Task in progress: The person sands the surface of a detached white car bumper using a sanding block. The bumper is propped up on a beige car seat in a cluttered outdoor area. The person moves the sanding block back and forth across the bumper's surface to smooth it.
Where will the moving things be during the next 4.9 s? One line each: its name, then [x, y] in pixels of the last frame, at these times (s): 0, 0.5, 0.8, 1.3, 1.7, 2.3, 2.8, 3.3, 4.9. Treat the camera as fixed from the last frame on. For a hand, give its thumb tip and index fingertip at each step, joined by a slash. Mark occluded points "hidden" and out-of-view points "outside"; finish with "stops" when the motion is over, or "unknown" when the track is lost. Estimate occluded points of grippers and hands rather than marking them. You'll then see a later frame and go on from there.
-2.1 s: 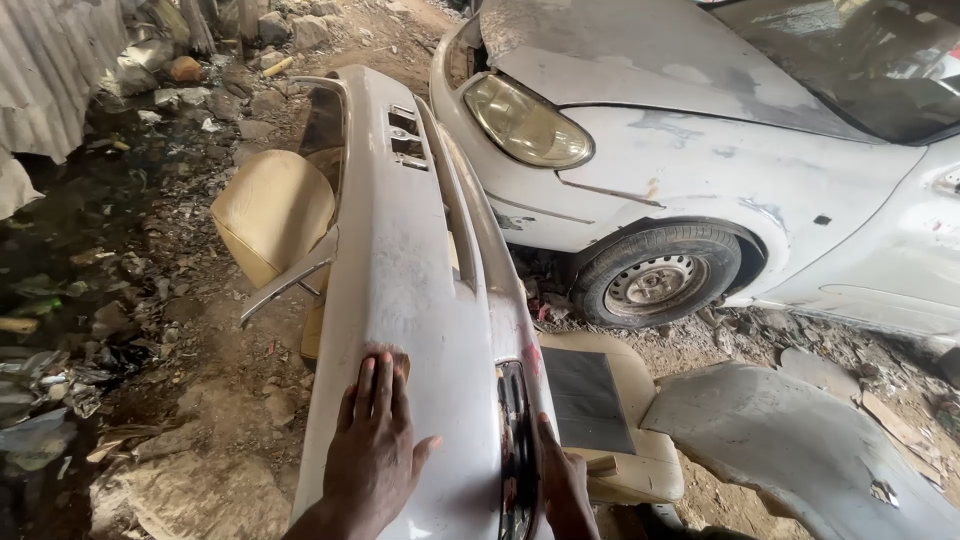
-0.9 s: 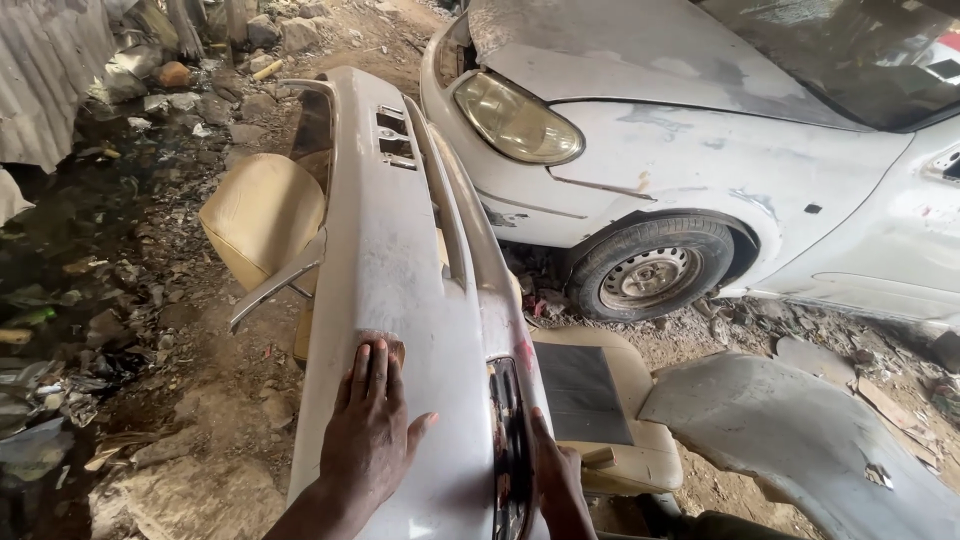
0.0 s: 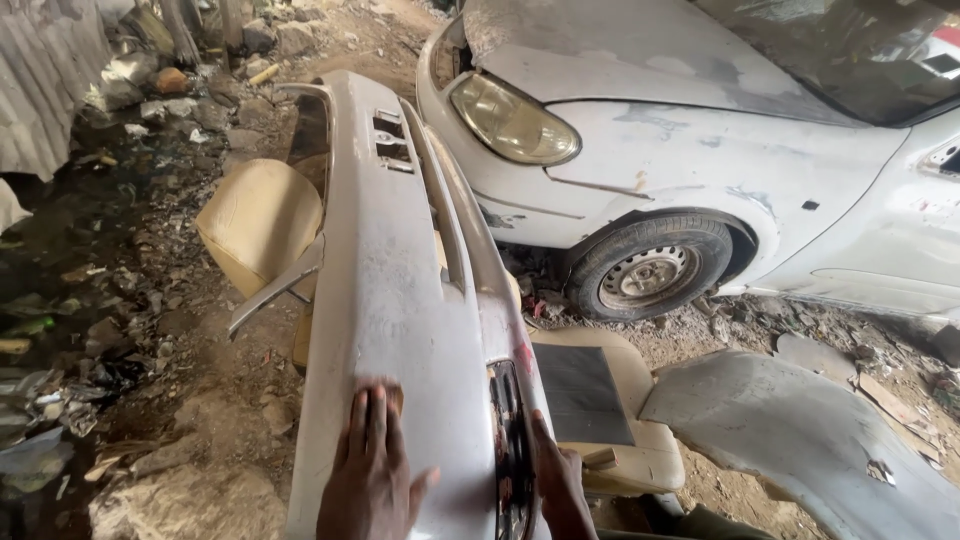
small brown sanding block: [378, 396] [376, 381] [375, 390] [359, 429] [368, 426] [370, 426] [376, 439] [357, 438] [334, 419]
left hand: [441, 475]/[388, 403] [435, 458]/[386, 387] [438, 466]/[389, 390] [433, 518]/[371, 437] [436, 515]/[382, 427] [422, 519]/[383, 429] outside/[386, 447] [452, 523]/[364, 444] [428, 484]/[336, 420]
right hand: [533, 409]/[559, 459] [533, 410]/[561, 461] [535, 412]/[543, 457] [533, 404]/[550, 451] [537, 394]/[546, 445] [539, 414]/[553, 452] [535, 423]/[549, 463] [527, 422]/[535, 471] unknown

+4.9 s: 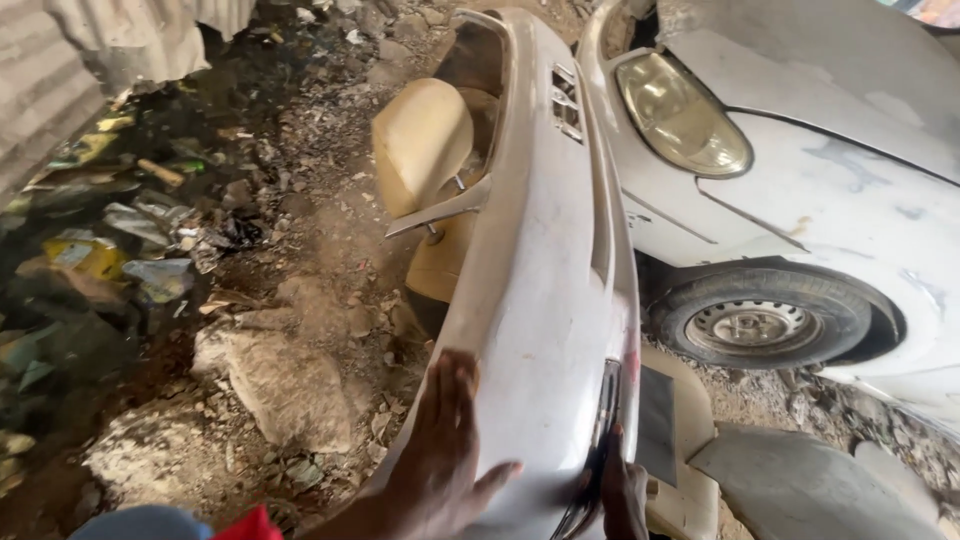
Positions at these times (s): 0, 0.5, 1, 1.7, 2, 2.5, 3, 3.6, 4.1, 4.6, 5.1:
small brown sanding block: [456, 369] [467, 366] [465, 356] [464, 382] [467, 374] [465, 378] [472, 351] [459, 365] [462, 351] [479, 329] [476, 324]
left hand: [523, 466]/[462, 372] [525, 453]/[472, 367] [490, 424]/[472, 355] [470, 438]/[469, 383] [473, 426]/[478, 371] [465, 434]/[474, 383] [456, 398]/[479, 353] [442, 409]/[468, 363] [445, 399]/[473, 354] [479, 363]/[484, 335] [472, 360]/[483, 329]

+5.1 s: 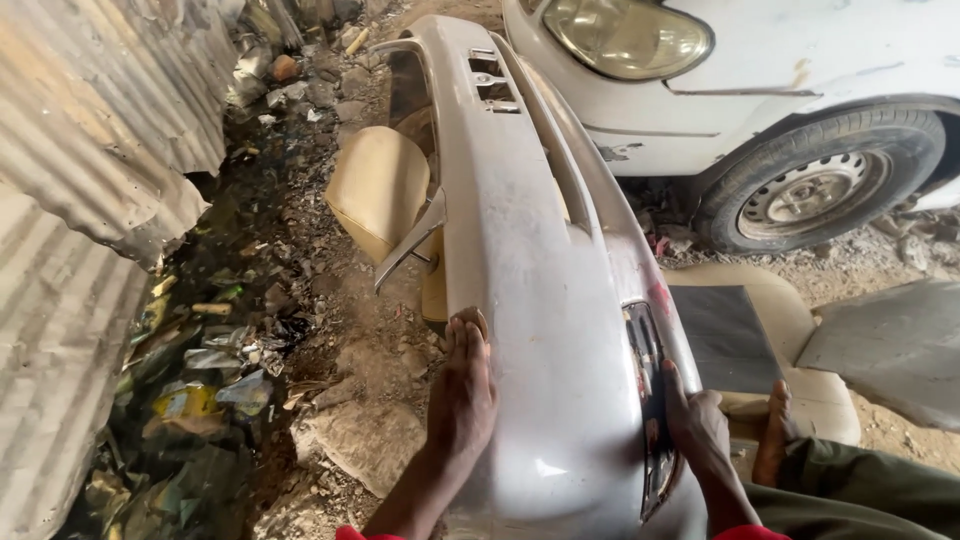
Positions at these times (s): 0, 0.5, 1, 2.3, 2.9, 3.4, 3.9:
small brown sanding block: [468, 326] [472, 330] [480, 353] [473, 325] [462, 328] [459, 363] [466, 384]
left hand: [480, 359]/[475, 328] [489, 363]/[476, 329] [484, 391]/[485, 344] [484, 364]/[475, 329] [475, 361]/[466, 328] [469, 403]/[462, 366] [479, 429]/[470, 389]

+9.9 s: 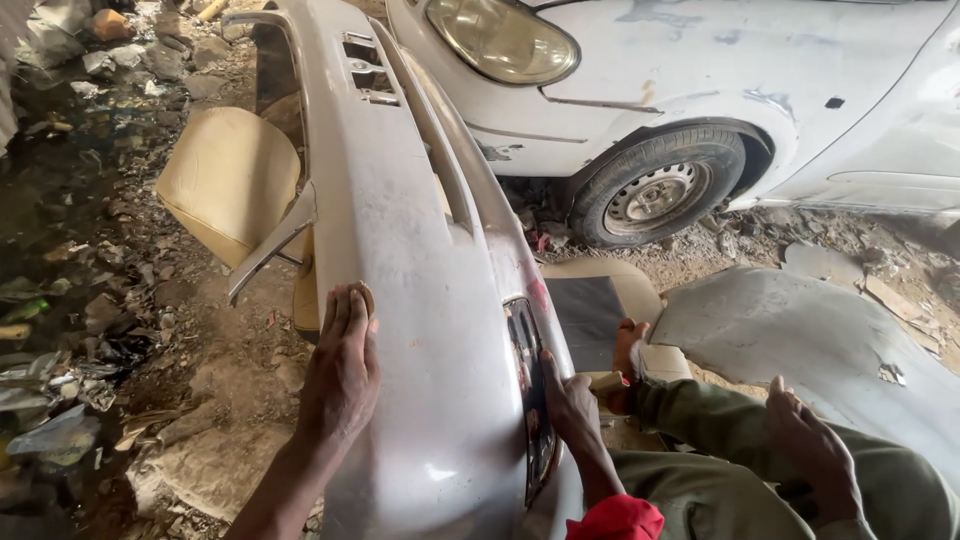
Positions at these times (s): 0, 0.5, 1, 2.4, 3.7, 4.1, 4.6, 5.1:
small brown sanding block: [354, 300] [352, 297] [350, 299] [350, 296] [352, 332] [338, 302] [348, 324] [359, 345]
left hand: [373, 329]/[359, 294] [369, 321]/[358, 294] [371, 327]/[356, 293] [367, 328]/[356, 286] [370, 349]/[357, 316] [361, 325]/[346, 293] [367, 349]/[350, 314] [378, 371]/[361, 334]

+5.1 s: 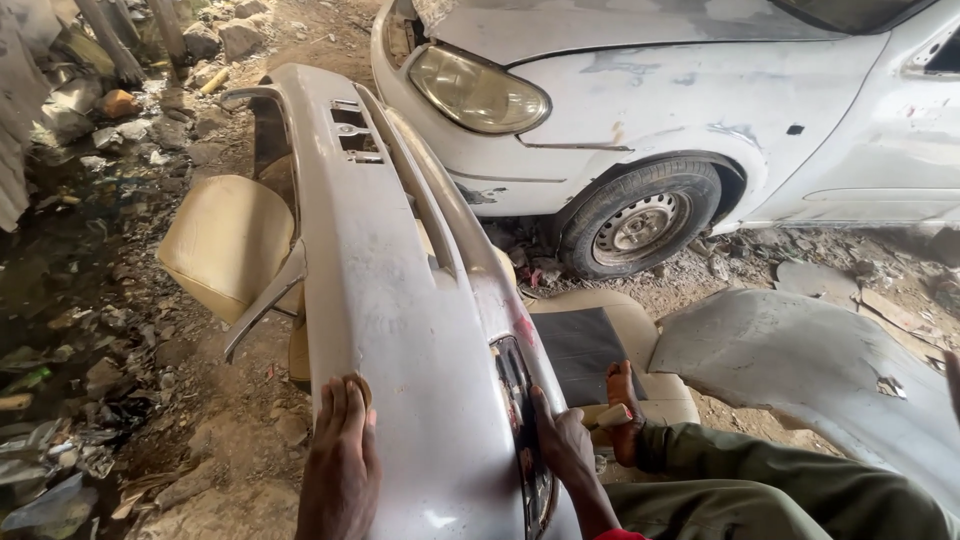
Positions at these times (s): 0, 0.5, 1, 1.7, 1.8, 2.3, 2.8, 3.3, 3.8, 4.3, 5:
small brown sanding block: [351, 390] [348, 395] [348, 399] [336, 386] [330, 355] [335, 388] [341, 397] [347, 403] [360, 395] [340, 384] [340, 437]
left hand: [369, 415]/[353, 380] [365, 422]/[351, 386] [366, 419]/[361, 389] [357, 403]/[347, 372] [351, 375]/[342, 346] [358, 405]/[346, 374] [356, 420]/[343, 389] [366, 426]/[352, 389] [373, 429]/[363, 385] [358, 412]/[343, 377] [355, 465]/[341, 423]

